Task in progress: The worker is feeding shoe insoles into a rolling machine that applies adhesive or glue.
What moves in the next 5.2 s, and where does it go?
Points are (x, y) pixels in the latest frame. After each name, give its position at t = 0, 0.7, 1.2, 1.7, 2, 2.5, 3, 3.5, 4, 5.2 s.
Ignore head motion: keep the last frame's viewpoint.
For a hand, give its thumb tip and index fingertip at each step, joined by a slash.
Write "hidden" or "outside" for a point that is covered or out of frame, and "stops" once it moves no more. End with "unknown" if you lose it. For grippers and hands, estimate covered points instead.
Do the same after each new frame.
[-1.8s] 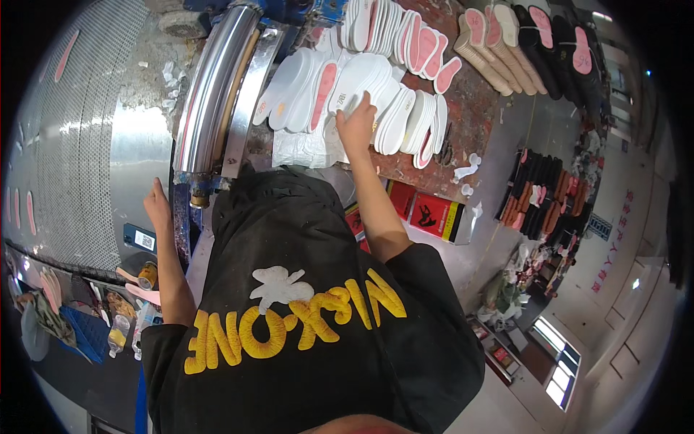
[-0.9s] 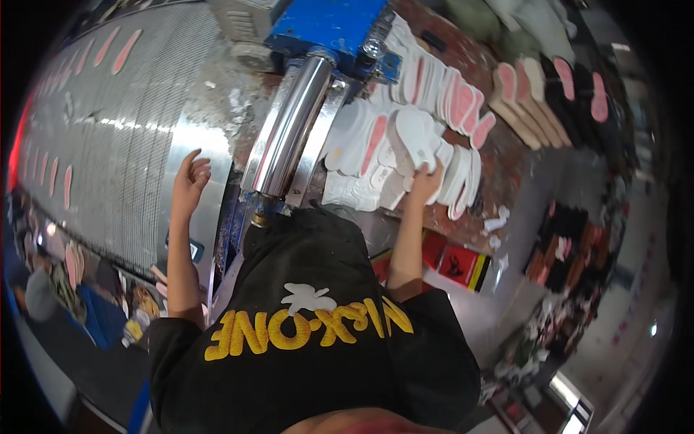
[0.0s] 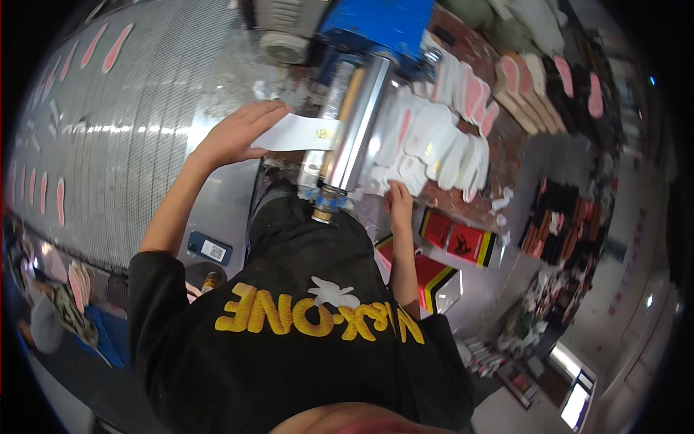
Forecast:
white insole with pink underside: (298, 133) (145, 147) (138, 66) stops
small stack of white insoles: (397, 131) (397, 131) (397, 131) (397, 131) (397, 131) (387, 121) (406, 147) (461, 144) (438, 144) (435, 136)
left hand: (267, 149)/(292, 107) (120, 172)/(133, 161) (119, 101)/(134, 102) (167, 166)/(174, 166) (197, 206)/(202, 204) (216, 212)/(219, 212) (220, 206)/(223, 206) (228, 195)/(232, 194) (228, 214)/(231, 214) (227, 215)/(229, 214)
right hand: (394, 184)/(387, 183) (369, 224)/(368, 225) (362, 232)/(359, 237) (419, 156)/(437, 156) (397, 129)/(411, 128) (359, 130)/(395, 127) (415, 151)/(417, 138) (483, 156)/(473, 126) (454, 151)/(453, 145) (365, 147)/(385, 129)

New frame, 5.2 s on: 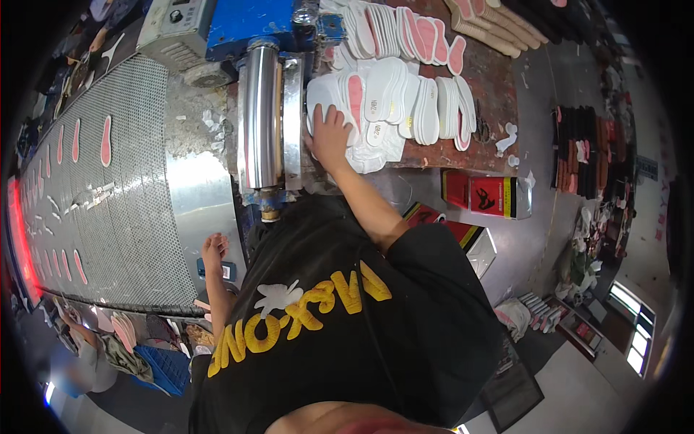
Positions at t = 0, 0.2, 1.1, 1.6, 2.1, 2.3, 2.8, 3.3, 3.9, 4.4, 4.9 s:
white insole with pink underside: (324, 103) (331, 120) (232, 134) (180, 184) (110, 250) (106, 264) (93, 267) stops
white insole with pink underside: hidden hidden hidden hidden hidden hidden hidden (372, 122) (237, 127) (185, 169) (158, 257)
left hand: (217, 236)/(220, 234) (212, 213)/(216, 213) (233, 152)/(227, 108) (197, 196)/(192, 170) (110, 256)/(109, 248) (115, 265)/(117, 258) (171, 210)/(173, 206) (195, 187)/(192, 168) (239, 148)/(230, 109) (202, 183)/(193, 157) (162, 259)/(162, 250)
right hand: (312, 131)/(323, 107) (336, 147)/(351, 120) (339, 137)/(356, 117) (357, 130)/(367, 116) (365, 125)/(376, 113) (369, 125)/(380, 114) (364, 127)/(377, 111) (400, 147)/(412, 120) (354, 155)/(361, 123) (369, 200)/(366, 193) (355, 198)/(351, 194)

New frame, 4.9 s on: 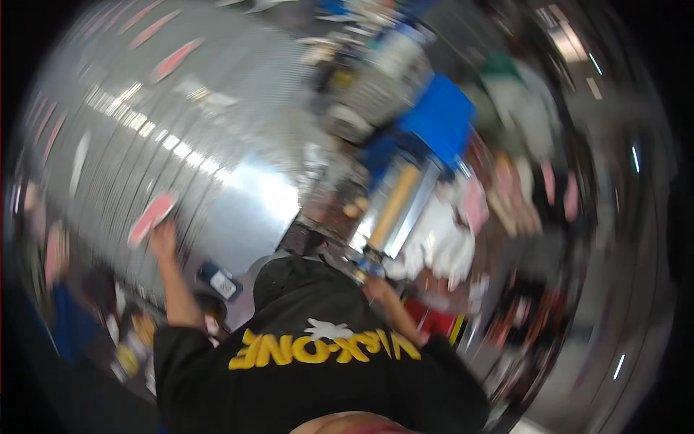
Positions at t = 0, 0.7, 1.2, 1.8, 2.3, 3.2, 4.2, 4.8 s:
white insole with pink underside: (153, 218) (117, 198) stops
thick stack of white insoles: hidden (454, 179) (455, 179) (504, 156) (459, 117) (462, 129) stops
white insole with pink underside: hidden hidden hidden hidden hidden (355, 127) (472, 115) (472, 112)
white insole with pink underside: hidden hidden hidden hidden hidden (451, 203) (438, 249) (384, 206)
left hand: (156, 224)/(161, 216) (201, 244)/(204, 240) (234, 284)/(235, 284) (242, 227)/(243, 229) (252, 215)/(254, 218) (345, 117)/(352, 121) (461, 130)/(464, 113) (355, 208)/(383, 179)
right hand: (362, 288)/(358, 283) (439, 194)/(449, 193) (438, 191)/(459, 191) (500, 183)/(524, 174) (461, 129)/(477, 126) (454, 242)/(468, 226) (438, 282)/(448, 267) (415, 246)/(430, 222)

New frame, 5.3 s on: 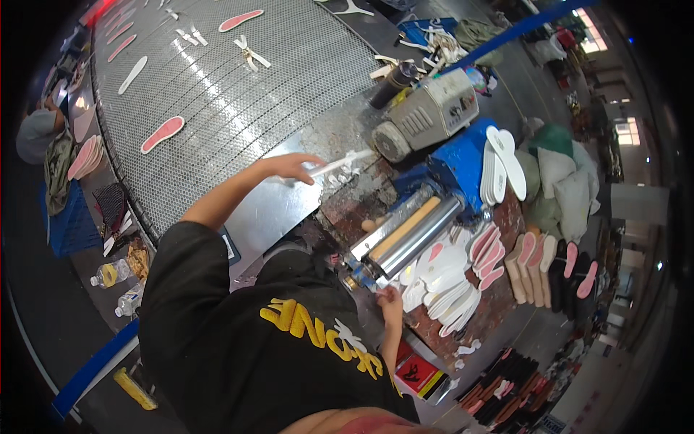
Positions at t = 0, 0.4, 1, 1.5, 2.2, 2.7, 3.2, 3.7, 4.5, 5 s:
white insole with pink underside: (507, 161) (507, 161) (507, 161) (507, 161) (507, 161) (507, 160) (513, 286) (421, 264) (314, 103) (325, 76)
white insole with pink underside: (336, 165) (286, 129) (306, 40) (306, 40) (305, 39) (289, 50) (280, 39) stops
left hand: (310, 180)/(325, 165) (257, 122)/(272, 125) (252, 87)/(260, 91) (279, 153)/(278, 150) (291, 57)/(285, 46) (270, 65)/(266, 59) (350, 128)/(360, 123) (385, 224)/(423, 211) (294, 103)/(305, 114) (309, 79)/(309, 78)
right hand: (381, 297)/(382, 288) (366, 308)/(367, 309) (453, 303)/(455, 302) (507, 184)/(518, 169) (521, 267)/(528, 262) (484, 147)/(500, 139) (515, 334)/(503, 329) (453, 291)/(443, 290) (420, 277)/(427, 271) (455, 307)/(462, 305)

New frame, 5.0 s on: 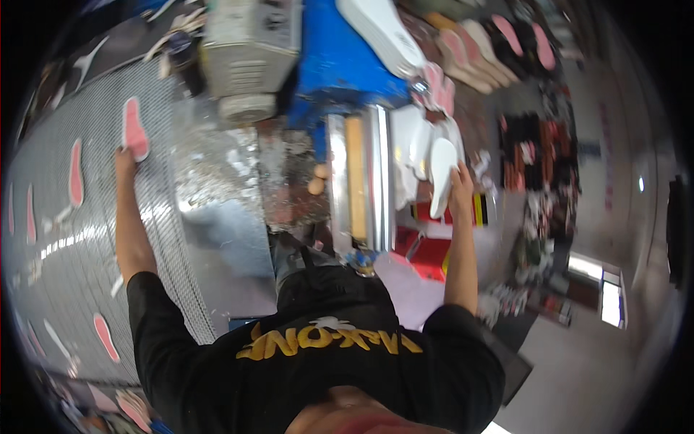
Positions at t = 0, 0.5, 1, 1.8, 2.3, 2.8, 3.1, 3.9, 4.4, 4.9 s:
white insole with pink underside: (134, 128) (120, 132) stops
white insole with pink underside: (441, 174) (442, 197) (370, 224) (147, 323) (138, 353) stops
white insole with pink underside: hidden hidden hidden hidden (431, 174) (346, 201) (266, 237) (187, 330) (195, 329) (195, 336)
white insole with pink underside: hidden hidden hidden hidden hidden hidden hidden (379, 17) (379, 17) (393, 10)
left hand: (129, 146)/(128, 143) (260, 136)/(256, 113) (308, 212)/(319, 170) (155, 325)/(154, 314) (244, 222)/(235, 203) (323, 212)/(323, 173) (281, 231)/(265, 191) (189, 337)/(189, 332) (188, 323)/(184, 324) (190, 324)/(186, 327)
right hand: (452, 169)/(455, 160) (409, 174)/(411, 169) (417, 195)/(416, 195) (397, 172)/(403, 158) (469, 172)/(464, 167) (383, 177)/(397, 165) (379, 181)/(386, 166) (456, 117)/(457, 112) (403, 39)/(415, 28) (412, 38)/(422, 30)

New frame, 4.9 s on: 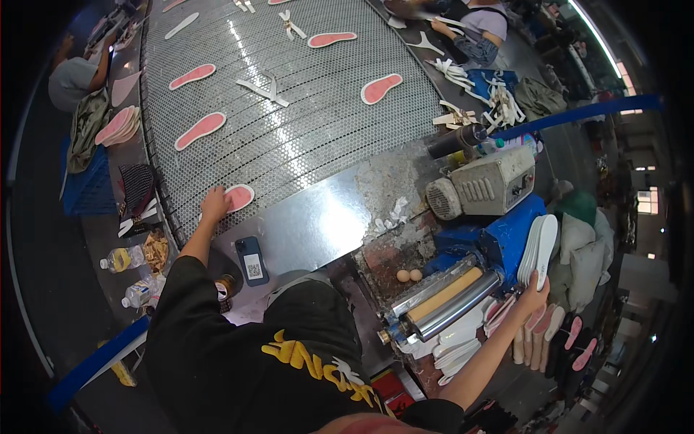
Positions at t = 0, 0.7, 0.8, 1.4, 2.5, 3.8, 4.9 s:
white insole with pink underside: (545, 250) (541, 239) (541, 239) (550, 236) (470, 264) (477, 360) (463, 349)
white insole with pink underside: hidden hidden hidden hidden (538, 240) (474, 399) (447, 388)
left hand: (229, 196)/(223, 191) (302, 217)/(304, 205) (308, 222)/(310, 210) (337, 259)/(343, 249) (495, 310)/(503, 257) (468, 401)/(490, 376) (461, 384)/(476, 359)
right hand: (538, 270)/(544, 274) (530, 264)/(547, 270) (531, 265)/(547, 270) (537, 264)/(535, 272) (550, 242)/(554, 241) (483, 403)/(484, 401) outside

